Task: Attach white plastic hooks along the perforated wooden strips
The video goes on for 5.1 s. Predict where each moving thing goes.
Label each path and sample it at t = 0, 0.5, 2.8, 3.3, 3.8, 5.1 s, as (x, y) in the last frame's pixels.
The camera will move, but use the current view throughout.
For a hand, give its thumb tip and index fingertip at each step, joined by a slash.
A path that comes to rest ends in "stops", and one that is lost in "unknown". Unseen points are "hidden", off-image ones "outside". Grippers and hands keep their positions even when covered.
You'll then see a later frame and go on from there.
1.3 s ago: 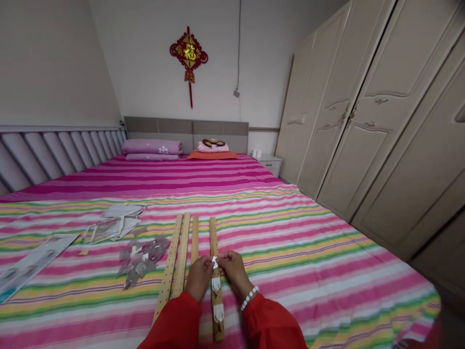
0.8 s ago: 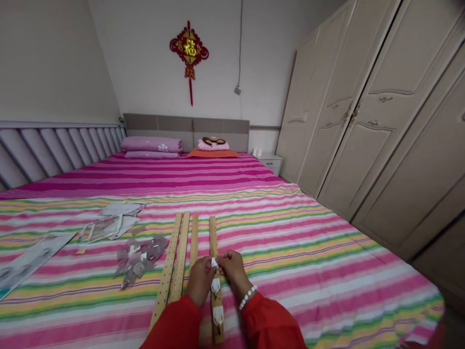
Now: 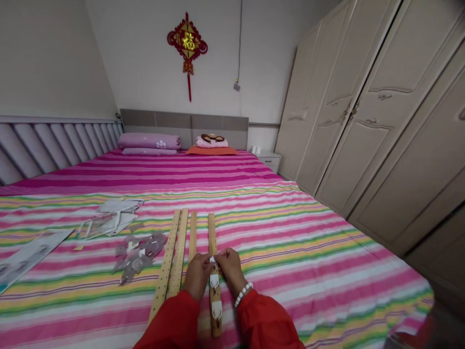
white plastic hook: (212, 260) (214, 264) (215, 274) (215, 274) (215, 274) hidden
white plastic hook: hidden hidden hidden hidden (129, 233) (212, 260)
left hand: (211, 263)/(216, 258) (211, 264)/(216, 262) (127, 248)/(131, 242) (130, 245)/(128, 248) (131, 233)/(129, 234) (217, 282)/(227, 280)
right hand: (216, 256)/(220, 256) (215, 257)/(219, 256) (223, 265)/(223, 274) (223, 264)/(223, 274) (223, 265)/(223, 272) (215, 261)/(218, 263)

